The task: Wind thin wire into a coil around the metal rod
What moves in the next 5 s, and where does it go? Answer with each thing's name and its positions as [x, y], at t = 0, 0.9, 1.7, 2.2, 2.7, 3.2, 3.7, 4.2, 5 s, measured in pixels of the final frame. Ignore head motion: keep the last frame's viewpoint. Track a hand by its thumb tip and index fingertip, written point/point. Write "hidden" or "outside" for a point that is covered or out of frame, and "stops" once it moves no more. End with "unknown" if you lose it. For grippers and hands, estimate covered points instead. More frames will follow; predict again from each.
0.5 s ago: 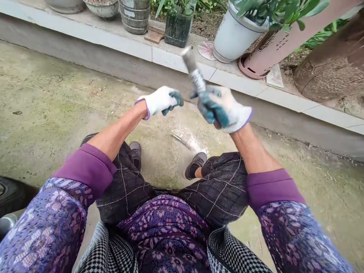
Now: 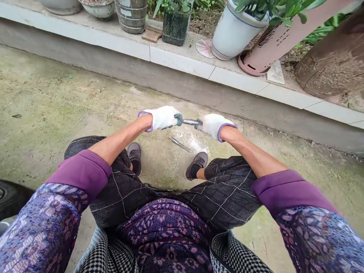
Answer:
rod wrapped with a silver wire coil: [192, 122] [195, 113] [188, 135] [200, 106] [205, 101] [189, 131] [210, 94] [195, 124] [190, 135]
left hand: [177, 125]/[182, 125] [179, 122]/[186, 122] [179, 126]/[183, 127] [185, 120]/[191, 119] [188, 125]/[192, 124] [180, 116]/[185, 116] [189, 121]/[193, 120] [184, 126]/[188, 125] [180, 124]/[185, 125]
right hand: [196, 124]/[201, 123] [198, 120]/[201, 119] [198, 137]/[200, 137] [199, 120]/[196, 119] [211, 109]/[213, 108] [200, 141]/[200, 140] [209, 105]/[207, 104] [204, 132]/[206, 130] [202, 140]/[203, 140]

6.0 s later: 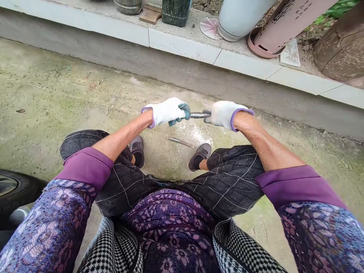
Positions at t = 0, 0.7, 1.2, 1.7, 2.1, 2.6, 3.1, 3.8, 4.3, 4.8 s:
rod wrapped with a silver wire coil: [199, 107] [190, 128] [214, 83] [200, 110] [203, 111] [207, 92] [190, 131] [195, 125] [215, 82] [202, 113]
thin stick spool of wire: [179, 142] [179, 145] [177, 148] [177, 149] [175, 149] [175, 149] [171, 150] stops
left hand: [184, 119]/[189, 119] [184, 114]/[188, 114] [187, 113]/[192, 114] [185, 115]/[188, 116] [185, 113]/[189, 115] [189, 113]/[193, 114] [182, 106]/[186, 108] [187, 113]/[191, 114] [189, 117]/[195, 117] [188, 120]/[194, 120]

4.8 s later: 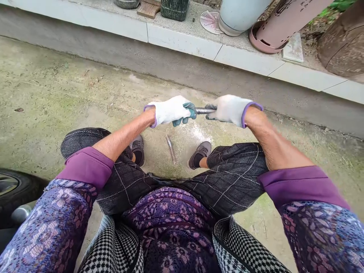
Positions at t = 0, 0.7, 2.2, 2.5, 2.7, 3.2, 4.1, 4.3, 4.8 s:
rod wrapped with a silver wire coil: [203, 111] [192, 124] [216, 94] [199, 118] [211, 83] [195, 122] [203, 97] [210, 91] [212, 84]
left hand: [189, 117]/[195, 117] [186, 115]/[190, 115] [189, 110]/[195, 112] [188, 116]/[191, 117] [192, 117]/[197, 117] [187, 114]/[192, 115] [192, 122]/[197, 121] [190, 112]/[196, 114] [194, 118]/[198, 117]
right hand: [207, 118]/[212, 116] [202, 126]/[208, 124] [215, 115]/[212, 111] [207, 122]/[213, 121] [213, 99]/[214, 98] [204, 129]/[211, 125] [208, 109]/[211, 109] [209, 112]/[207, 109] [211, 103]/[213, 101]

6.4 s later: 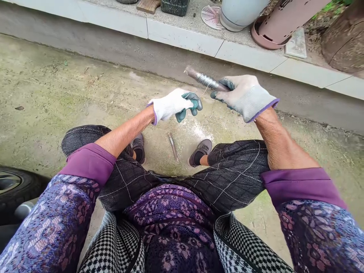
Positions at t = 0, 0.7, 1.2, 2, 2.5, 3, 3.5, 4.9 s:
rod wrapped with a silver wire coil: [208, 81] [208, 87] [196, 118] [197, 119] [209, 99] [210, 83] [202, 110] [195, 123]
left hand: [195, 109]/[200, 111] [192, 116]/[199, 116] [189, 113]/[194, 115] [189, 114]/[194, 116] [187, 111]/[192, 113] [193, 113]/[197, 114] [189, 109]/[193, 111] [189, 110]/[193, 112]
right hand: [213, 97]/[216, 98] [211, 103]/[215, 103] [210, 120]/[213, 119] [208, 121]/[214, 119] [210, 119]/[210, 116] [211, 101]/[214, 99] [210, 118]/[212, 118] [209, 126]/[210, 126]

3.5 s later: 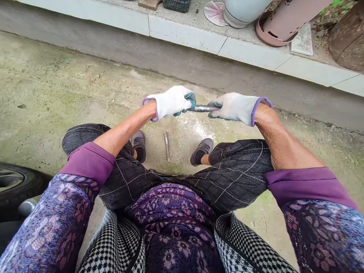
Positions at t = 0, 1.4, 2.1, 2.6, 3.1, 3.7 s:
rod wrapped with a silver wire coil: [203, 108] [195, 121] [196, 118] [208, 86] [204, 111] [195, 121]
left hand: [190, 107]/[193, 109] [190, 108]/[193, 110] [189, 109]/[193, 113] [194, 109]/[200, 111] [191, 115]/[196, 115] [191, 113]/[197, 115]
right hand: [211, 117]/[213, 117] [210, 125]/[211, 124] [208, 125]/[208, 124] [211, 104]/[212, 100] [213, 117]/[213, 117] [207, 128]/[207, 126]

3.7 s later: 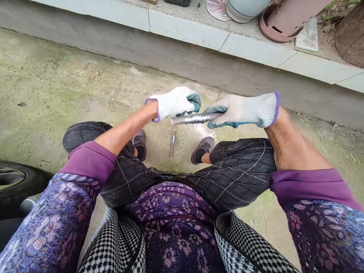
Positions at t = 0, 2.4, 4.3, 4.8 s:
rod wrapped with a silver wire coil: [197, 119] hidden [222, 79] [214, 78]
thin stick spool of wire: [173, 143] [164, 141] [163, 140] [160, 133]
left hand: [193, 110]/[199, 113] [192, 108]/[197, 110] [193, 103]/[197, 104] [194, 105]/[202, 106]

